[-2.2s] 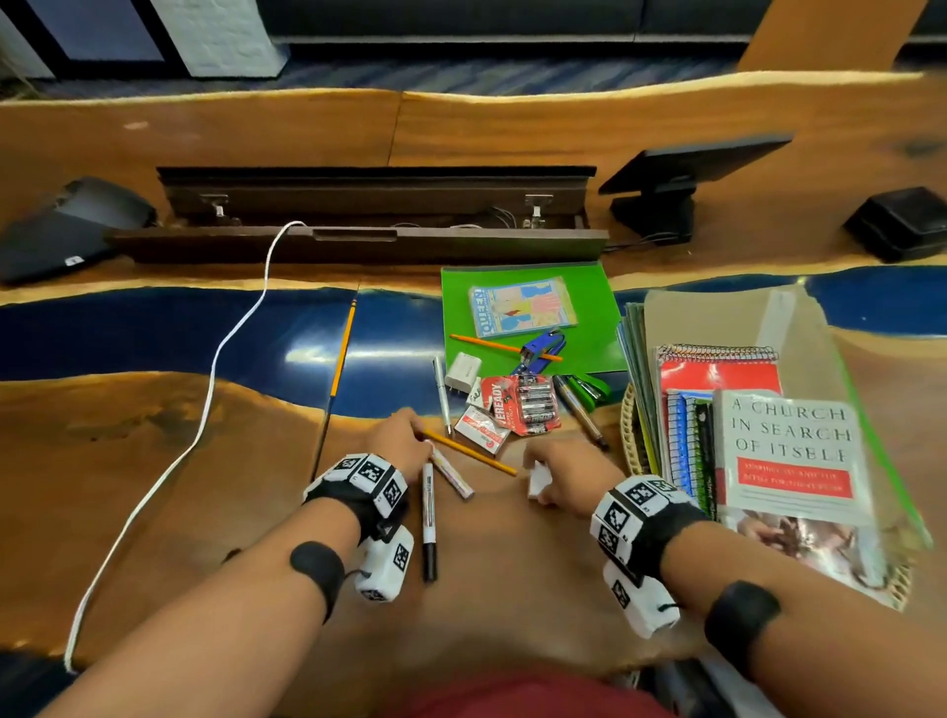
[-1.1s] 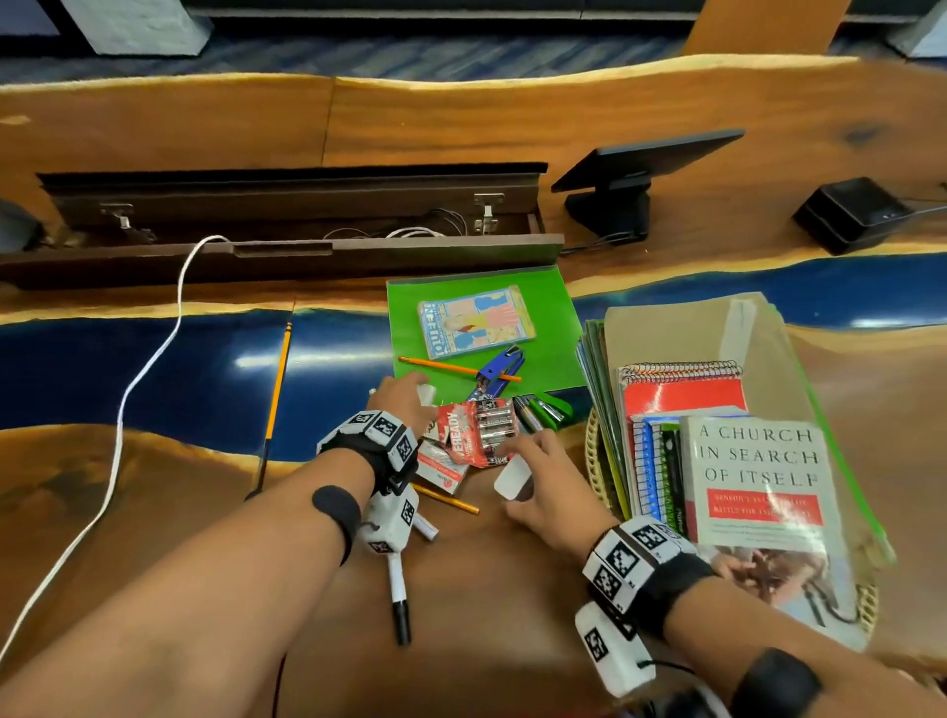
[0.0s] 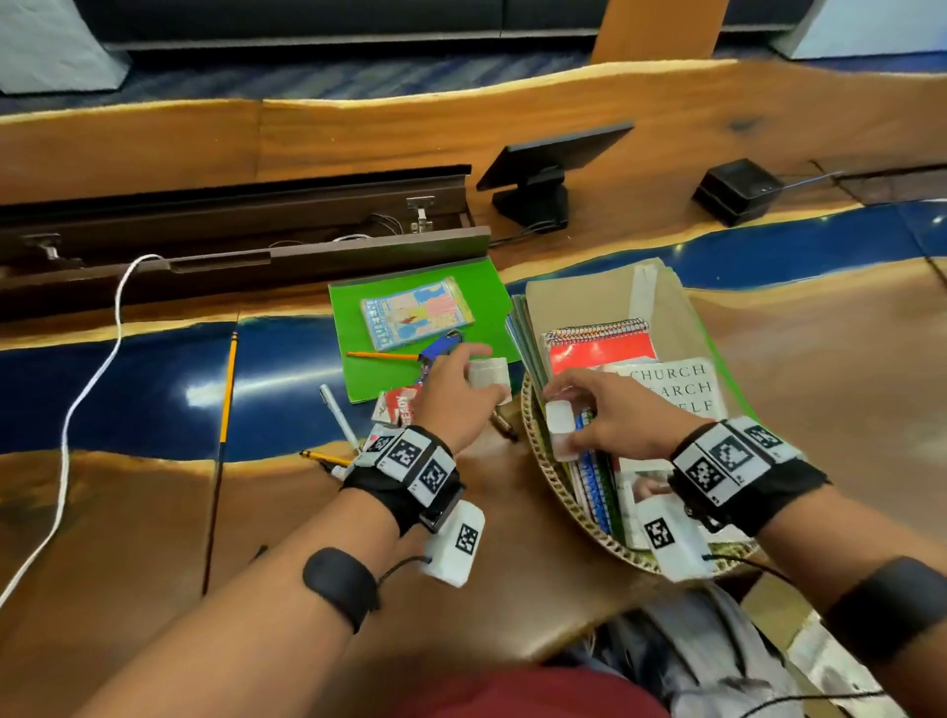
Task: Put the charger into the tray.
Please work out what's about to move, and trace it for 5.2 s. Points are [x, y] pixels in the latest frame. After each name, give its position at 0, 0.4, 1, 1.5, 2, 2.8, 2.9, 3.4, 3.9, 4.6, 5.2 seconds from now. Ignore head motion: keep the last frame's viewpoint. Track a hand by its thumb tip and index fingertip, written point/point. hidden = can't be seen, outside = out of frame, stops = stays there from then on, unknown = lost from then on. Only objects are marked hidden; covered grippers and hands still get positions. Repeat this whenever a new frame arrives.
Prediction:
large white charger: [561, 422] [577, 442] [589, 471] [572, 477] [576, 476] [596, 495] [595, 492] [587, 485] [567, 476] [582, 486] hidden
white cube charger: [488, 375] [532, 391] [543, 410] [550, 410] [552, 412] [565, 435] [566, 436] [558, 424] [555, 429] [557, 433] hidden
left hand: [507, 387]/[495, 352] [543, 395]/[535, 368] [560, 414]/[544, 393] [573, 419]/[547, 403] [575, 422]/[549, 405] [574, 427]/[565, 412] [571, 427]/[566, 415] [572, 430]/[560, 406] [572, 440]/[557, 414] [557, 432]/[549, 415] [432, 446]/[439, 433]
right hand: [561, 452]/[546, 396] [585, 456]/[563, 416] [597, 460]/[574, 450] [557, 483]/[579, 457] [582, 473]/[580, 450] [592, 492]/[596, 472] [591, 488]/[592, 468] [590, 491]/[603, 454] [570, 490]/[578, 451] [580, 474]/[591, 459] [502, 433]/[505, 429]

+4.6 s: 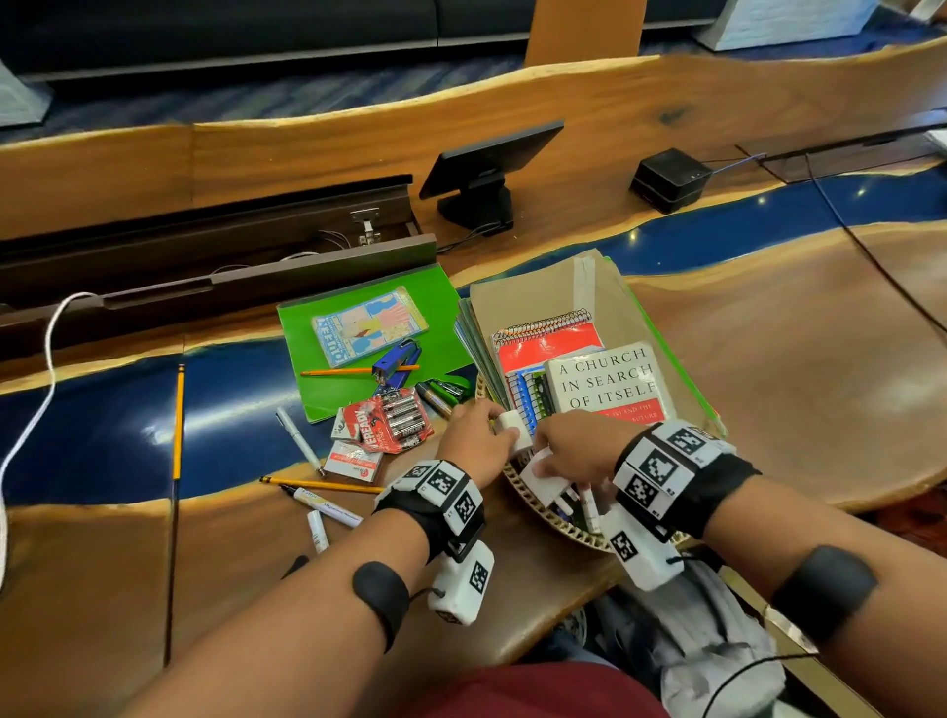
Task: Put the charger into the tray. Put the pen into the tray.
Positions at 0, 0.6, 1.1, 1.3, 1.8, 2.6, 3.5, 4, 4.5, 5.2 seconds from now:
small white charger with logo: [342, 425] [342, 425] [342, 425] [337, 428] [338, 411] [493, 376] [486, 394] stops
left hand: [513, 428]/[505, 412] [391, 456]/[397, 443] [307, 467]/[307, 457] [316, 459]/[317, 439] [329, 464]/[328, 443] [499, 419]/[476, 386] [488, 412]/[467, 373] [464, 420]/[450, 376] [276, 505]/[290, 496] [216, 618]/[210, 597]
right hand: [536, 466]/[547, 450] [457, 435]/[460, 431] [368, 430]/[342, 429] [351, 427]/[315, 413] [339, 423]/[329, 394] [487, 373]/[478, 360] [480, 380]/[477, 371] [457, 357]/[458, 346] [359, 468]/[350, 463] [349, 518]/[340, 500]

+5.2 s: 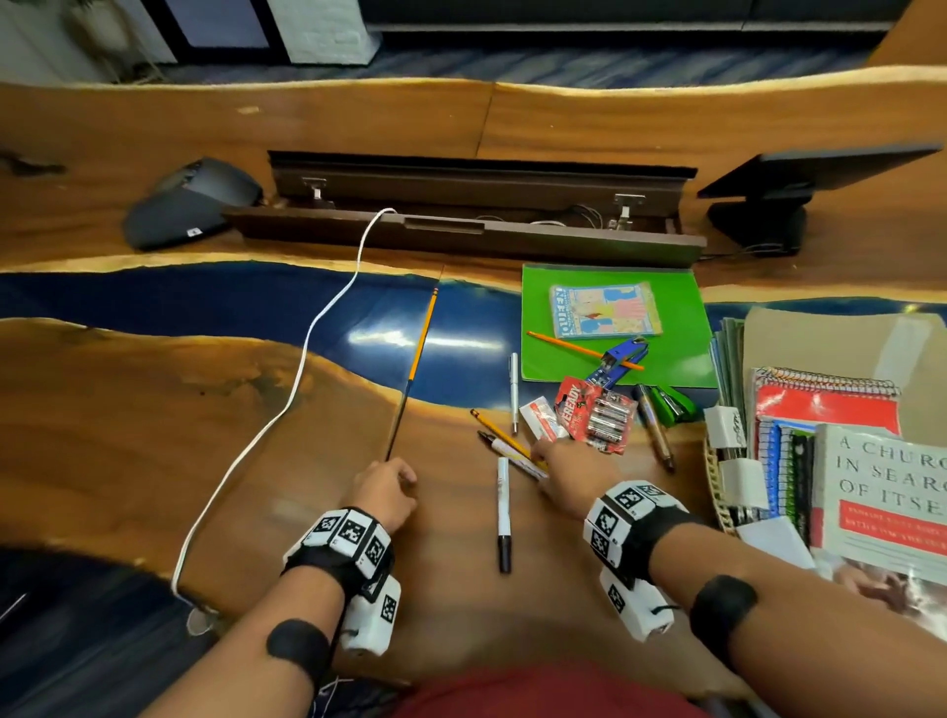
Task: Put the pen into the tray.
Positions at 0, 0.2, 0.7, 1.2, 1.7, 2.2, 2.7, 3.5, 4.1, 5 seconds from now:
white marker with black cap: [503, 514] [503, 514] [513, 517] [513, 468] [741, 429] [940, 540] outside outside hidden hidden
white marker with grey label: [513, 456] [520, 458] [537, 438] [612, 393] [861, 380] outside hidden hidden hidden hidden
left hand: [412, 503]/[414, 485] [419, 487]/[424, 472] [520, 483]/[495, 503] [518, 440]/[510, 465] [737, 426]/[727, 412] [919, 528]/[911, 474] outside [895, 564]/[940, 527] [886, 526]/[912, 515] [493, 441]/[506, 439]
right hand: [540, 480]/[535, 460] [552, 479]/[543, 460] [557, 450]/[550, 433] [631, 376]/[626, 383] [845, 376]/[828, 343] outside outside outside outside [562, 489]/[558, 471]

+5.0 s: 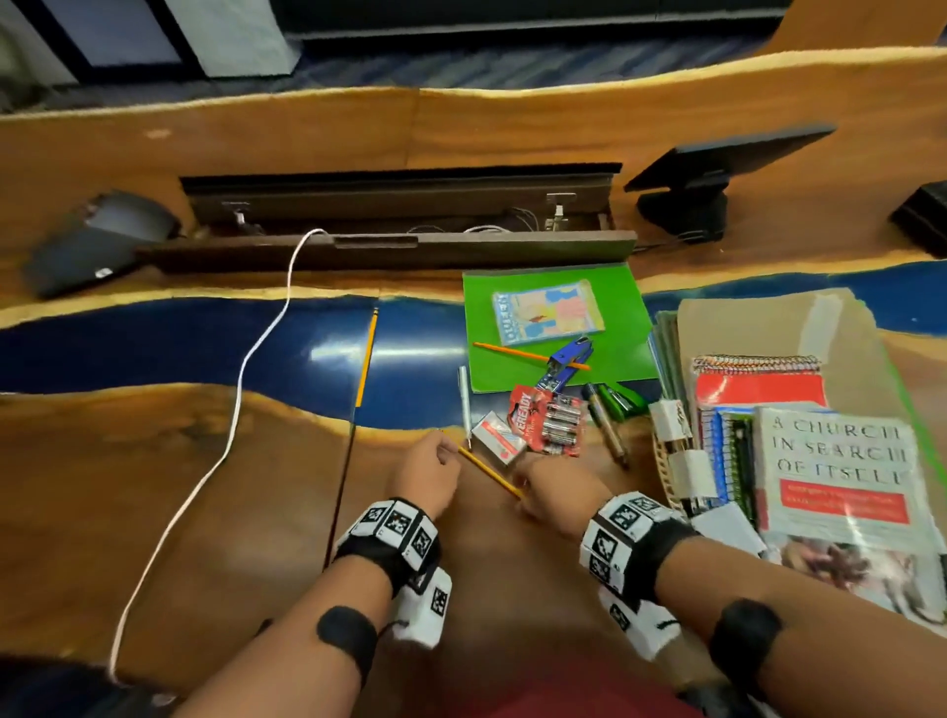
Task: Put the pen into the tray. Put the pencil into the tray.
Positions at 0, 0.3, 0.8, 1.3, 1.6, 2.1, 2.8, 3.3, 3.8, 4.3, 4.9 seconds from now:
slim white pen: [465, 404] [465, 404] [462, 394] [473, 348] [588, 354] [792, 423] [890, 469] [884, 472] [910, 462] [924, 486] hidden
yellow pencil: [488, 471] [494, 477] [548, 446] [635, 415] [739, 402] [923, 412] [919, 494] [931, 568] hidden hidden hidden
left hand: [446, 461]/[459, 457] [462, 413]/[457, 404] [469, 416]/[453, 401] [485, 363]/[480, 365] [602, 352]/[597, 358] [803, 429]/[808, 346] [893, 493]/[903, 433] [911, 482]/[904, 420] [935, 470]/[916, 406] [832, 469]/[860, 448] [634, 458]/[655, 456]
right hand: [520, 502]/[515, 483] [536, 495]/[518, 481] [576, 443]/[578, 415] [679, 346]/[667, 344] [736, 370]/[707, 343] [939, 428]/[922, 384] [929, 523]/[933, 505] [932, 500]/[924, 495] [909, 515]/[928, 459] [928, 497]/[929, 503] [703, 428]/[693, 423]

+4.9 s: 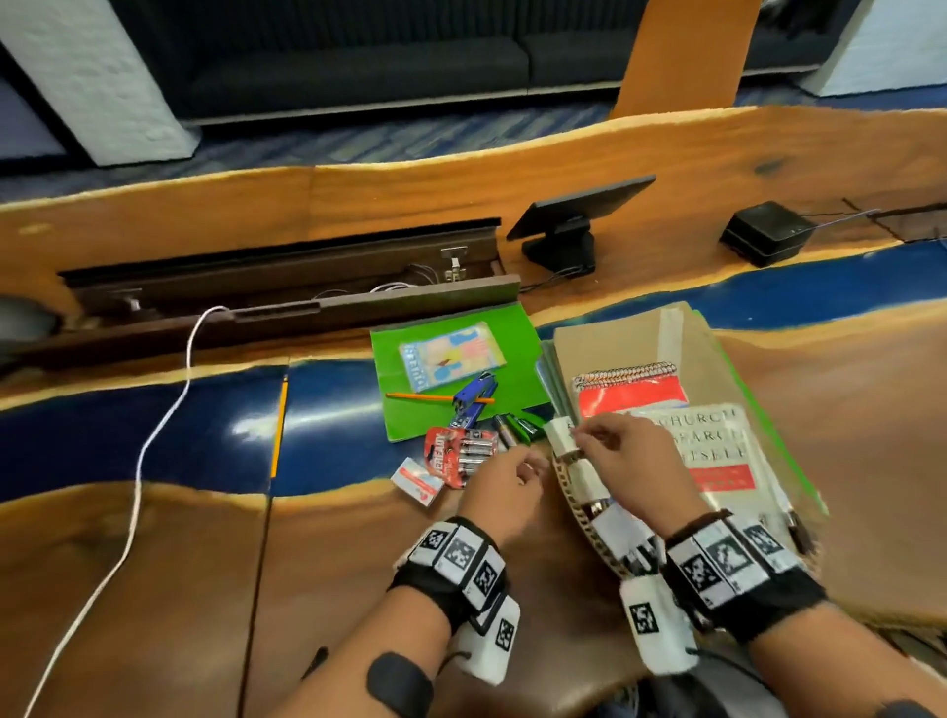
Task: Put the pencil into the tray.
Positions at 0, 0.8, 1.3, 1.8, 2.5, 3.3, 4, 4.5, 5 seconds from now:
yellow pencil: [278, 426] [278, 426] [280, 421] [343, 416] [572, 392] [760, 442] [766, 453] [770, 461] [770, 461]
small red and white box: [417, 481] [414, 488] [412, 492] [426, 502] [441, 497] stops
left hand: [533, 478]/[550, 472] [295, 490]/[287, 492] [281, 465]/[268, 458] [338, 464]/[337, 458] [577, 486]/[570, 466] [675, 484]/[686, 457] [611, 475]/[629, 455] [460, 448]/[475, 439] [436, 428]/[436, 402]
right hand: [580, 438]/[572, 436] [379, 502]/[363, 507] [401, 497]/[387, 490] [404, 477]/[397, 462] [570, 407]/[558, 387] [776, 471]/[770, 457] [711, 395]/[715, 360] [494, 425]/[489, 420] [490, 407]/[488, 378]

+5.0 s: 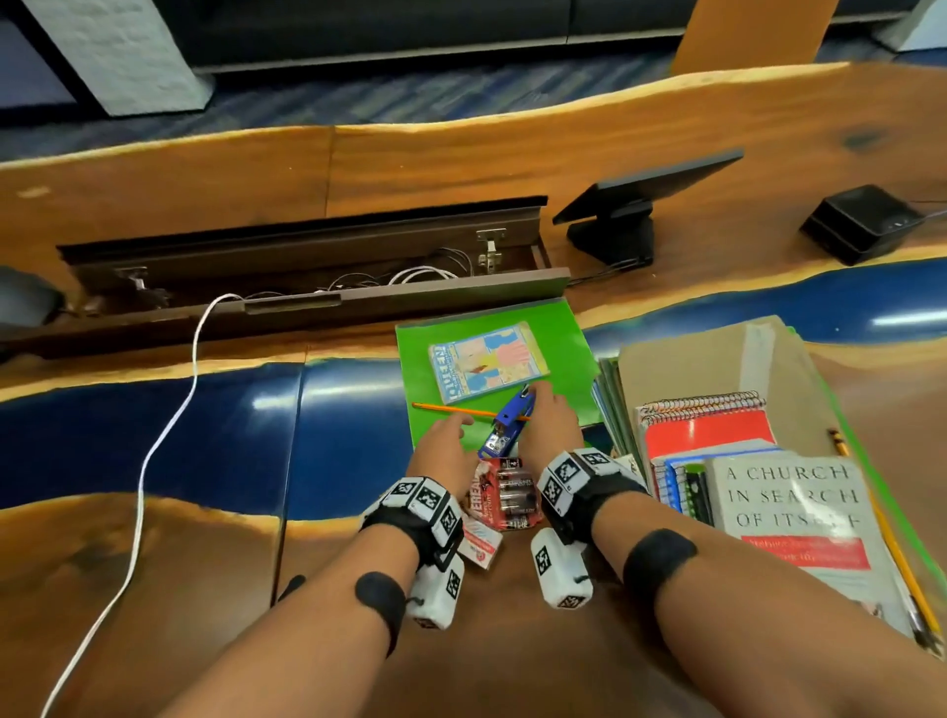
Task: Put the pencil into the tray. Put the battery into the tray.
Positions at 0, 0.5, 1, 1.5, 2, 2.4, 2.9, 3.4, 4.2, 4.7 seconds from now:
yellow pencil: [468, 412] [461, 415] [443, 446] [582, 445] [883, 462] [863, 495] [862, 450] [892, 535] stops
left hand: [471, 452]/[471, 420] [477, 450]/[467, 413] [456, 450]/[433, 417] [603, 461]/[591, 440] [733, 554]/[750, 514] [730, 565]/[752, 509] [717, 544]/[735, 506] [461, 544]/[471, 509] [465, 569]/[483, 521] [495, 593]/[475, 544]
right hand: [534, 431]/[531, 396] [524, 429]/[527, 405] [499, 494]/[499, 461] [604, 512]/[605, 466] [903, 506]/[895, 467] [904, 538]/[878, 516] [888, 468]/[872, 451] [552, 529]/[535, 517] [564, 529]/[539, 484] [549, 547]/[534, 478]

